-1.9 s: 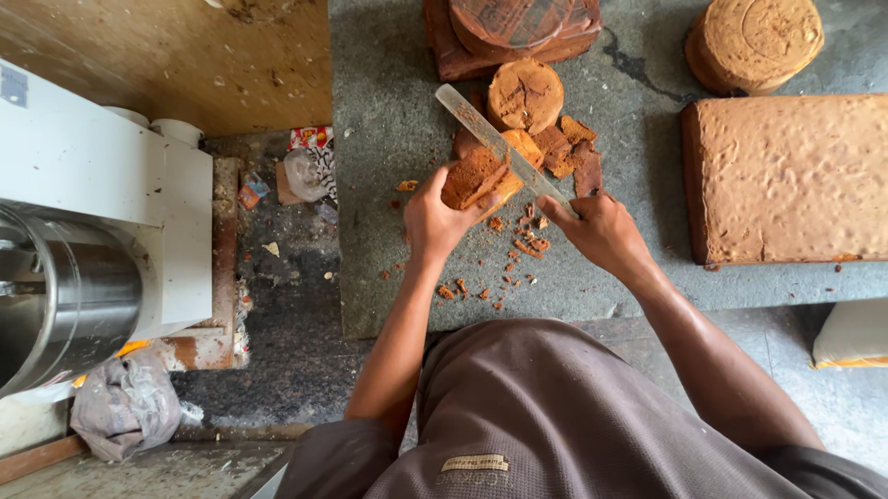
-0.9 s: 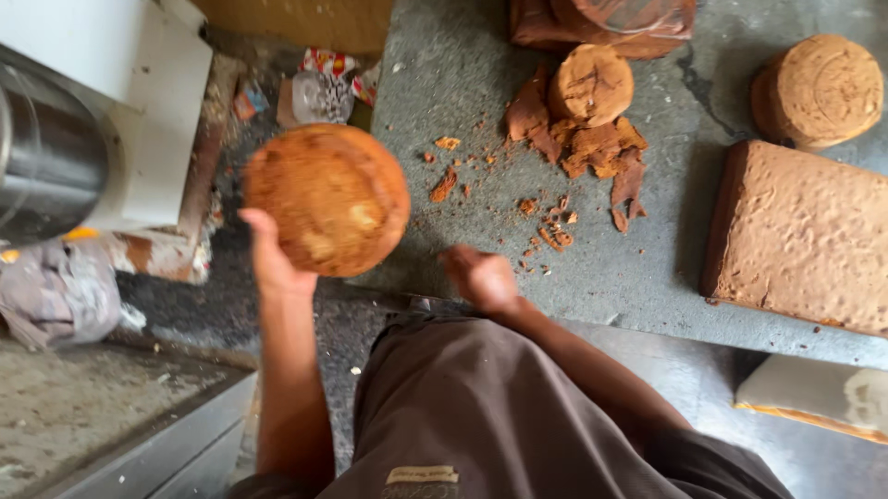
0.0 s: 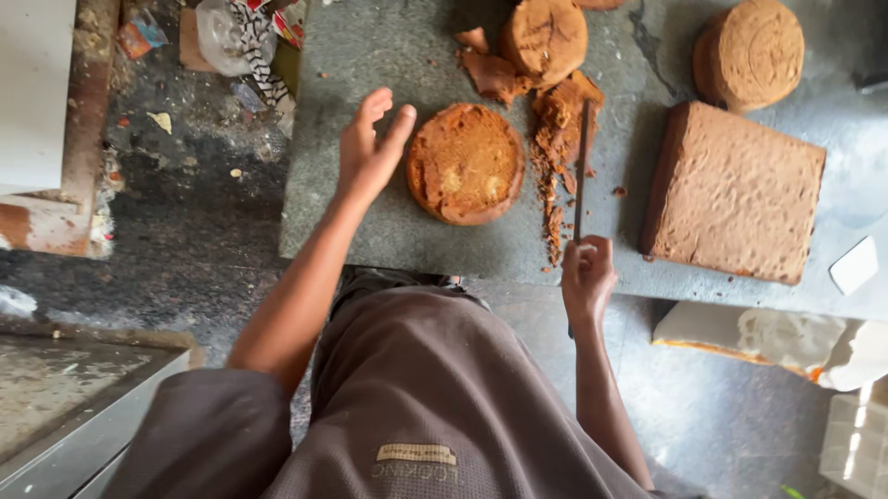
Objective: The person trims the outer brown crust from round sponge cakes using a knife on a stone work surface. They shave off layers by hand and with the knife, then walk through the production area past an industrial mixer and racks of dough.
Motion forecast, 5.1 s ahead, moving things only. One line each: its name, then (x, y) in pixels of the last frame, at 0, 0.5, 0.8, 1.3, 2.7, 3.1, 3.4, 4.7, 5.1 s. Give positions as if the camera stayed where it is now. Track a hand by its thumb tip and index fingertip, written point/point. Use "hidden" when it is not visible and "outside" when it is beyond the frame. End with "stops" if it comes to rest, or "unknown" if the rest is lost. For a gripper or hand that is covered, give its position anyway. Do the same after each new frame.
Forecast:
long knife with green handle: (580, 201) (561, 227) (539, 172) (544, 148) (498, 218) (482, 217) (486, 212) (574, 223) (621, 211)
wide round sponge cake: (466, 164) (466, 164) (473, 170) (483, 170) (484, 169) (483, 171) (485, 169) (500, 169) (516, 171)
left hand: (412, 113)/(386, 91) (459, 148)/(437, 115) (474, 163)/(449, 123) (445, 175)/(428, 139) (457, 217)/(426, 170) (456, 215)/(424, 172) (454, 211)/(419, 170) (490, 193)/(450, 147) (557, 174)/(539, 136)
right hand: (576, 243)/(584, 242) (565, 254)/(571, 231) (563, 245)/(565, 216) (556, 214)/(558, 198) (527, 267)/(531, 244) (513, 263)/(516, 243) (525, 271)/(524, 257) (571, 269)/(560, 261) (609, 263)/(611, 244)

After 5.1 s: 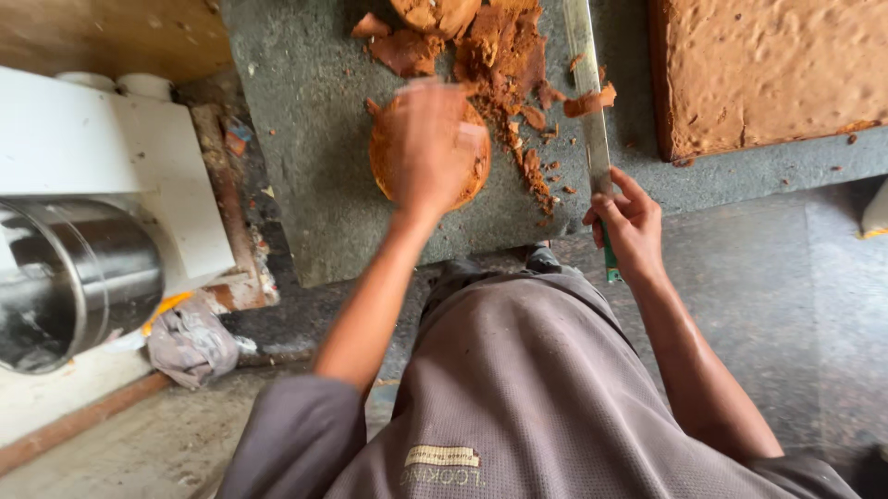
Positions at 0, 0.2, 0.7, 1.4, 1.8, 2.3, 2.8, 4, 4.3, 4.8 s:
long knife with green handle: (594, 128) (588, 125) (525, 132) (492, 154) (498, 178) (473, 198) (458, 229) (415, 263) (486, 246) (514, 175)
left hand: (471, 133)/(446, 100) (474, 130)/(434, 101) (444, 139)/(415, 92) (445, 148)/(417, 103) (445, 149)/(417, 104) (441, 146)/(415, 104) (436, 146)/(412, 103) (418, 154)/(372, 97) (395, 151)/(369, 120) (322, 118)/(292, 107)
right hand: (596, 195)/(601, 169) (593, 201)/(599, 159) (539, 207)/(531, 227) (511, 215)/(507, 247) (517, 236)/(514, 270) (482, 210)/(481, 241) (457, 240)/(460, 269) (458, 302)/(467, 294) (537, 303)/(544, 307) (535, 243)/(545, 216)

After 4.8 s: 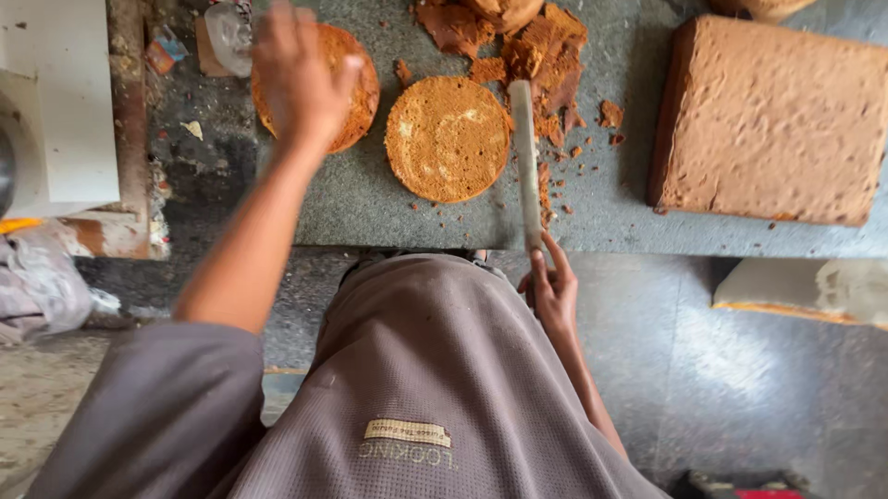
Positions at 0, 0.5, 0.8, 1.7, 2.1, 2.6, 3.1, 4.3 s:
long knife with green handle: (529, 187) (519, 185) (507, 152) (467, 205) (441, 216) (430, 216) (445, 247) (590, 145)
wide round sponge cake: (448, 139) (460, 142) (459, 137) (452, 138) (452, 142) (447, 137) (448, 160) (310, 79)
left hand: (359, 65)/(327, 41) (472, 155)/(458, 97) (471, 152)/(456, 96) (467, 151)/(452, 97) (468, 153)/(452, 98) (469, 154)/(452, 95) (441, 137)/(430, 79) (387, 96)/(376, 44)
right hand: (534, 256)/(544, 233) (525, 255)/(534, 232) (512, 230)/(521, 209) (461, 232)/(475, 210) (440, 236)/(455, 214) (433, 249)/(446, 229) (494, 302)/(497, 277) (596, 240)/(616, 210)

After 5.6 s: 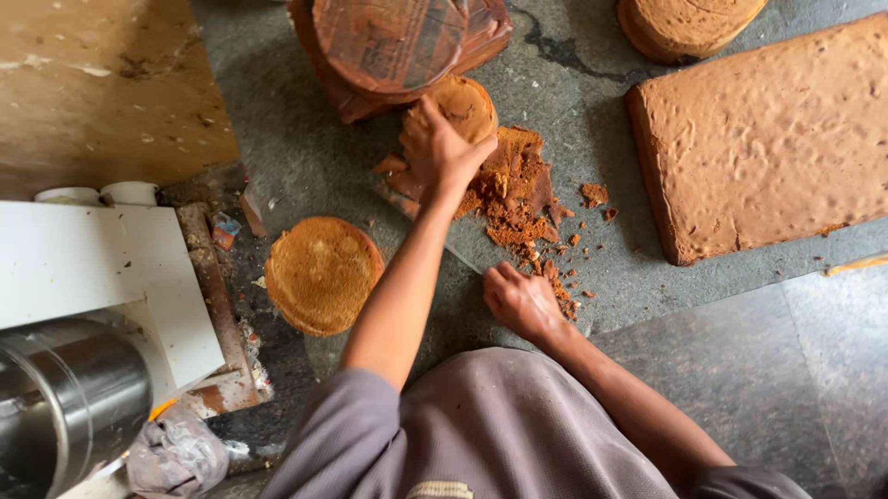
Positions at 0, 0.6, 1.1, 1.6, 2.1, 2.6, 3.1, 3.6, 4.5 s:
long knife with green handle: (451, 249) (527, 184) (458, 215) (447, 269) (400, 297) (300, 359) (263, 413) (280, 447) outside
small round sponge cake: (458, 114) (474, 246) (447, 285) (417, 343) (379, 401) (321, 449) outside outside outside
brown baking paper liner: hidden hidden hidden (467, 367) (407, 380) (351, 434) outside outside outside
left hand: (497, 144)/(418, 93) (500, 275)/(434, 210) (491, 317)/(380, 258) (459, 376)/(346, 333) (399, 467)/(304, 366) (374, 484)/(256, 444) outside outside outside
right hand: (491, 287)/(496, 285) (531, 256)/(539, 257) (506, 301)/(514, 288) (465, 334)/(469, 320) (422, 361)/(424, 362) (354, 409)/(356, 398) (322, 442)/(319, 431) (370, 475)/(374, 472) outside

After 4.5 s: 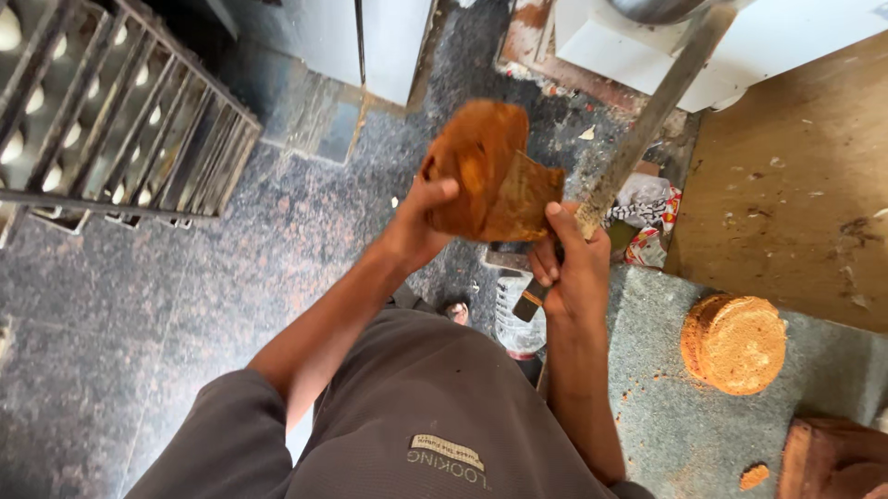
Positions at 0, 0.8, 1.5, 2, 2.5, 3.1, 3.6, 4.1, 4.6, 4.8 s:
long knife with green handle: (631, 150) (750, 383) hidden hidden hidden hidden hidden hidden hidden hidden
small round sponge cake: (475, 169) (652, 335) hidden hidden hidden hidden hidden hidden hidden hidden
left hand: (451, 186)/(469, 133) (653, 374)/(647, 292) (403, 358)/(396, 311) outside outside outside outside outside outside outside
right hand: (557, 210)/(562, 217) (748, 365)/(748, 360) (562, 335)/(595, 325) outside outside outside outside outside outside outside

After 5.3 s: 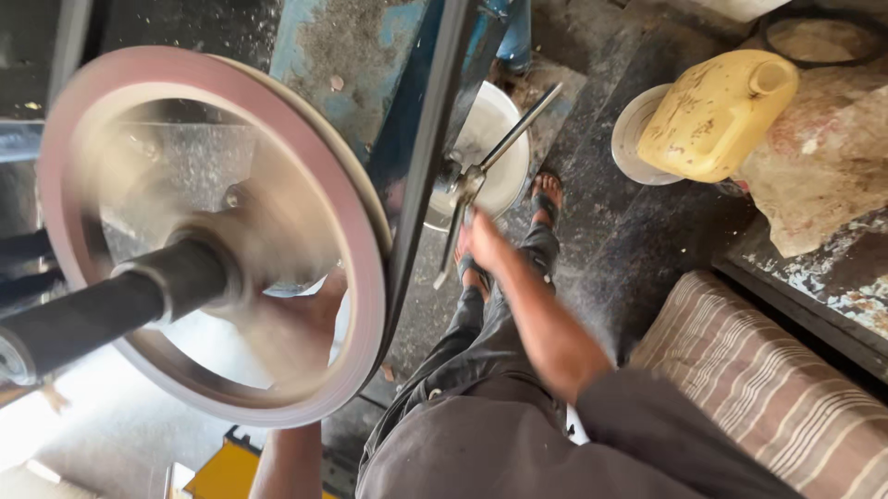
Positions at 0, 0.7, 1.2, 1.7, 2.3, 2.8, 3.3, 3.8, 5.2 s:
metal mixer lever handle: (472, 182) (474, 168) (527, 125) (462, 242) (446, 264) hidden hidden hidden hidden
left hand: (447, 195)/(423, 179) (307, 274)/(285, 252) (370, 258)/(307, 233) (334, 320)/(329, 301) (374, 348)/(365, 327) outside outside outside outside
right hand: (465, 187)/(461, 223) (447, 202)/(456, 220) (545, 122)/(541, 112) (470, 204)/(482, 207) (548, 468)/(567, 447) outside outside outside outside

